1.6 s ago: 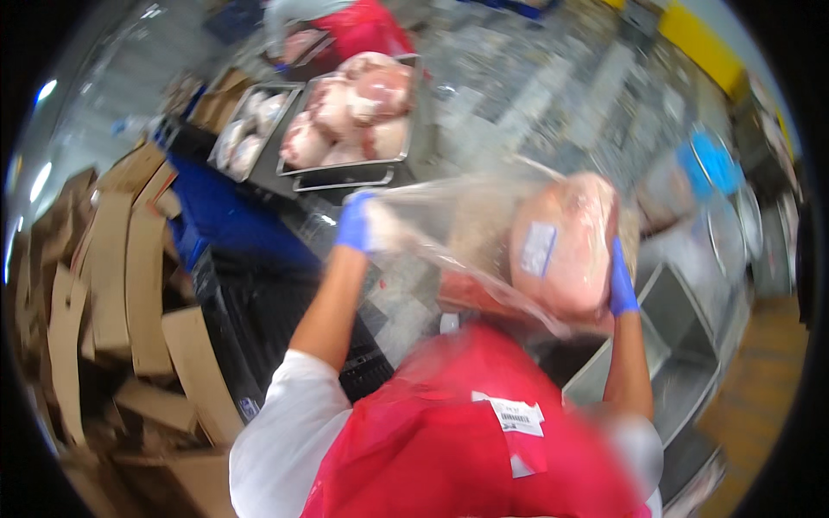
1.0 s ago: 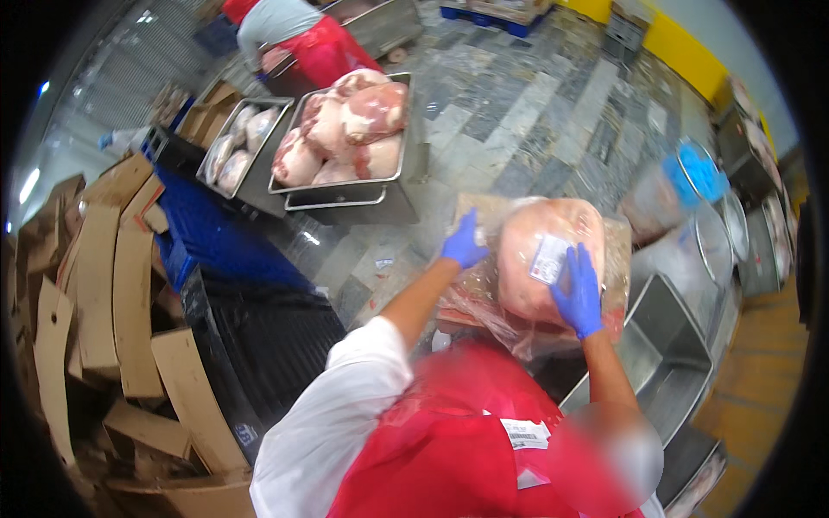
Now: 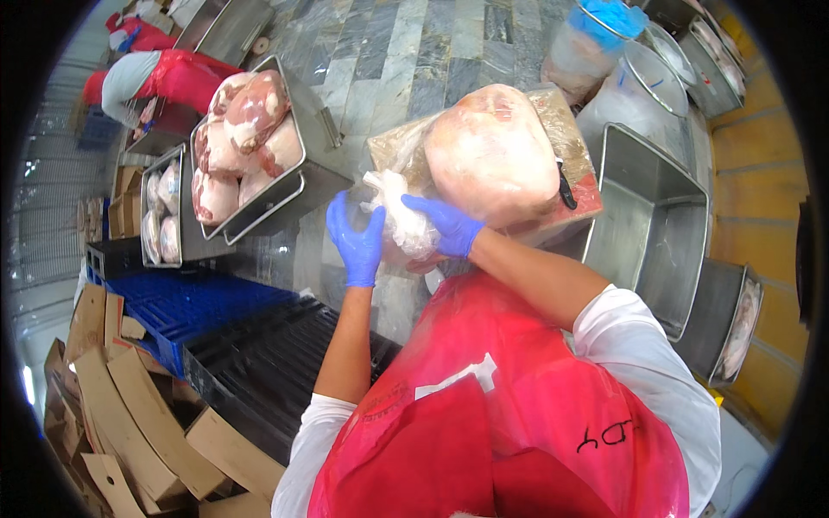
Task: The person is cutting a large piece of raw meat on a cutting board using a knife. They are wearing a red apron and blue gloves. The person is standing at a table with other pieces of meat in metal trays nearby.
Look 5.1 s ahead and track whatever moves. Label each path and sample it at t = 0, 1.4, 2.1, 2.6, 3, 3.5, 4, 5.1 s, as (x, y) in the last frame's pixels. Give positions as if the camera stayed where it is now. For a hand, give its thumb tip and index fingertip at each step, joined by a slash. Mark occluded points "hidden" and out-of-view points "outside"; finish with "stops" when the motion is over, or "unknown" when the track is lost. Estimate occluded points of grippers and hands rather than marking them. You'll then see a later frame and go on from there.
large raw pork leg: (492, 155) (487, 158) (486, 171) (513, 160) (499, 163) (495, 160) (493, 159) (486, 179)
clear plastic wrap: (404, 220) (414, 207) (431, 201) (348, 230) (359, 240) (457, 226) (429, 220) (405, 253)
left hand: (371, 207)/(348, 198) (407, 178)/(415, 178) (419, 160)/(414, 182) (248, 244)/(246, 248) (298, 251)/(292, 240) (475, 249)/(473, 239) (427, 234)/(425, 219) (384, 303)/(378, 297)
right hand: (404, 201)/(387, 208) (514, 185)/(539, 150) (513, 178)/(495, 174) (544, 181)/(565, 153) (525, 205)/(510, 191) (518, 224)/(496, 197) (479, 213)/(481, 207) (494, 117)/(495, 114)

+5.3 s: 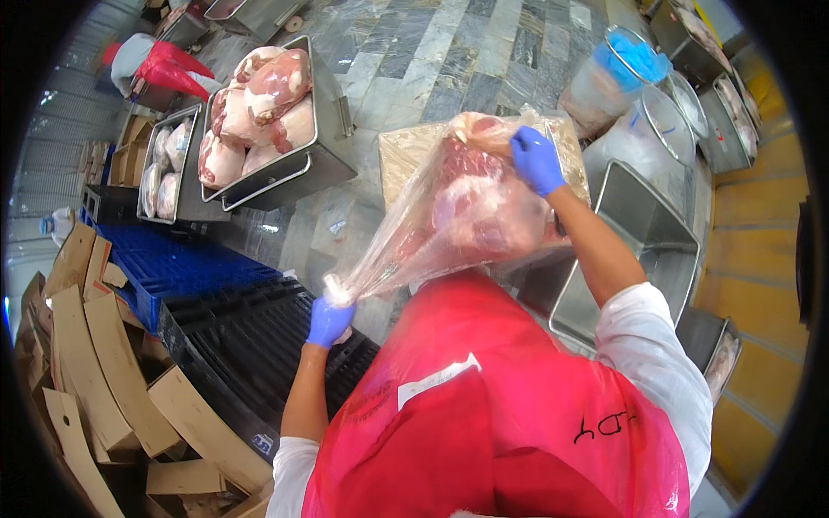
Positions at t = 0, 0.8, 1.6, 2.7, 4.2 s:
large raw pork leg: (486, 188) (492, 187) (495, 187) (485, 192) (497, 175)
clear plastic wrap: (386, 249) (394, 232) (387, 213) (409, 233) (422, 180)
left hand: (354, 299)/(349, 298) (360, 226)/(358, 214) (351, 202)/(353, 197) (399, 216)/(398, 208) (388, 131)/(384, 135)
right hand: (512, 133)/(515, 134) (504, 222)/(518, 210) (539, 210)/(543, 176) (546, 170)/(542, 168) (507, 278)/(513, 276)

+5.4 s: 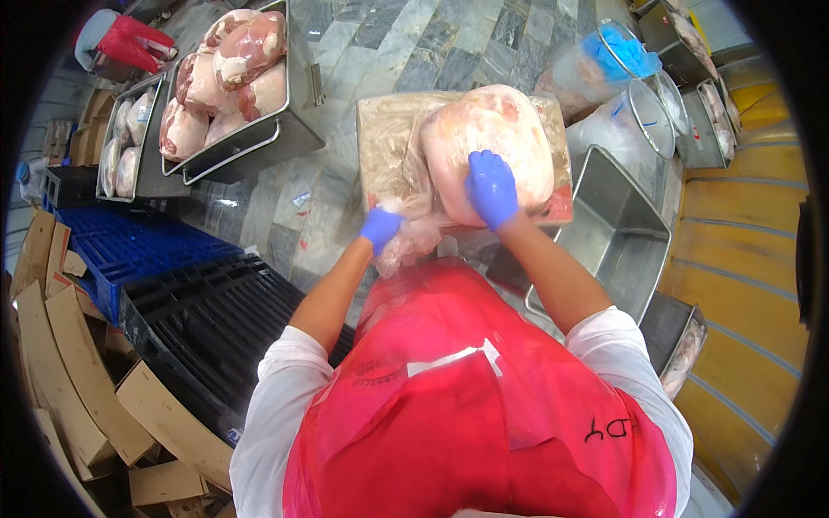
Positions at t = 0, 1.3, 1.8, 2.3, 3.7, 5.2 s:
clear plastic wrap: (408, 233) (415, 201) (413, 212) (416, 221) (409, 225) (411, 226)
left hand: (407, 215)/(402, 205) (426, 198)/(414, 190) (421, 179)/(417, 176) (431, 194)/(427, 181) (409, 185)/(409, 183) (400, 189)/(402, 190)
right hand: (469, 178)/(474, 165) (476, 181)/(484, 175) (489, 160)/(495, 159) (509, 180)/(523, 174) (536, 195)/(533, 202) (535, 185)/(532, 197)

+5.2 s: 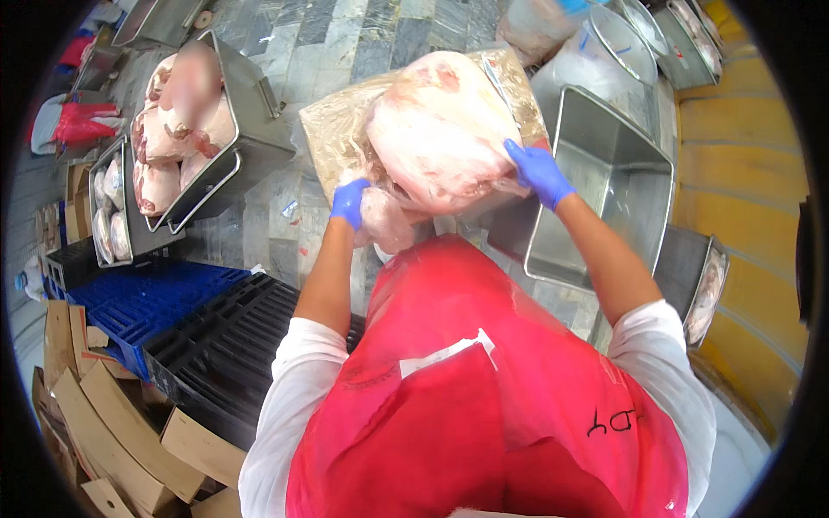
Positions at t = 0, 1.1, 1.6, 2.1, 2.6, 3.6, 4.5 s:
large raw pork leg: (443, 132) (446, 136) (441, 134) (437, 133) (438, 130) (377, 150) (416, 164)
clear plastic wrap: (383, 218) (377, 199) (382, 211) (371, 220) (370, 220) (308, 163) (345, 219)
left hand: (368, 181)/(371, 180) (382, 192)/(369, 192) (379, 191)/(369, 190) (369, 185)/(364, 185) (368, 187)/(362, 187) (285, 107)/(283, 86) (331, 217)/(329, 206)
right hand: (502, 146)/(503, 158) (453, 47)/(463, 45) (466, 55)/(472, 57) (504, 149)/(514, 148) (513, 154)/(518, 149) (421, 136)/(407, 154) (411, 100)/(426, 86)

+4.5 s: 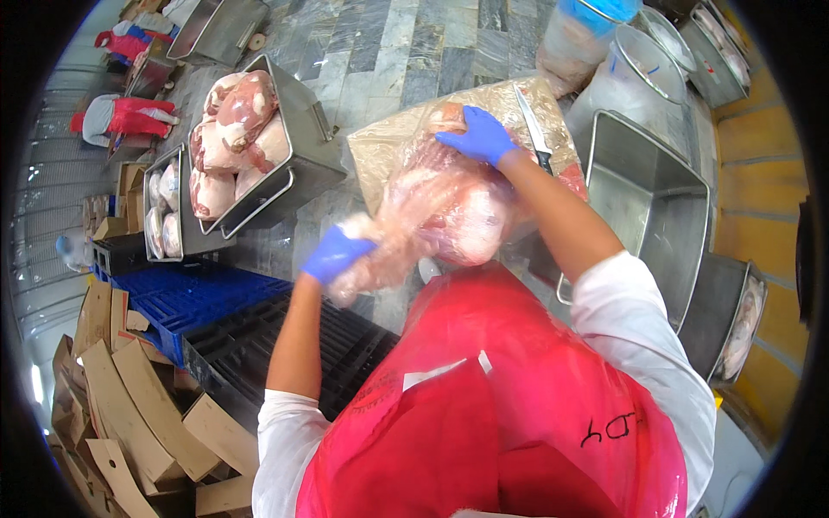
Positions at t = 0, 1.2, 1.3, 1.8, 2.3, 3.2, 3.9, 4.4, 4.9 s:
clear plastic wrap: (386, 240) (420, 169) (419, 175) (428, 201) (406, 192) (408, 177) (382, 174) (393, 199) (399, 187)
left hand: (373, 236)/(372, 226) (413, 158)/(412, 148) (421, 176)/(417, 168) (417, 211)/(418, 194) (387, 195)/(385, 184) (382, 151)/(380, 138) (355, 159)/(352, 140) (410, 170)/(399, 163) (391, 142)/(386, 140)
right hand: (448, 132)/(462, 118) (456, 126)/(453, 113) (469, 140)/(469, 125) (438, 120)/(440, 126) (437, 117)/(437, 123) (515, 108)/(524, 116) (465, 150)/(458, 136) (398, 148)/(411, 156) (430, 207)/(435, 160)

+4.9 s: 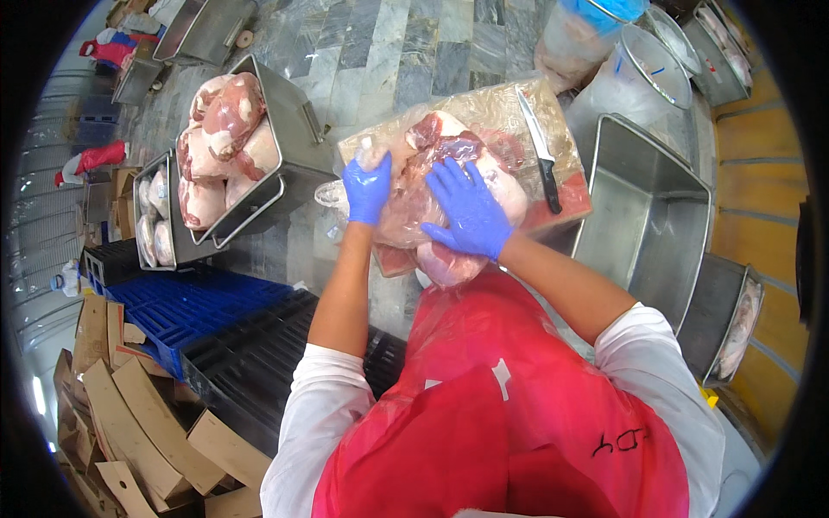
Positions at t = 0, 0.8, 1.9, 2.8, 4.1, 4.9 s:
clear plastic wrap: (395, 201) (396, 186) (383, 191) (393, 149) (440, 124) (441, 119)
black-handled knife: (539, 148) (539, 148) (539, 148) (559, 175) (551, 131) (535, 205)
left hand: (385, 153)/(380, 150) (382, 138)/(372, 146) (364, 138)/(359, 146) (431, 135)/(374, 121) (460, 136)/(444, 104) (445, 130)/(426, 101)
right hand: (428, 225)/(433, 173) (444, 209)/(445, 173) (487, 171)/(491, 153) (574, 234)/(582, 219) (604, 147)/(586, 134) (559, 263)/(564, 238)

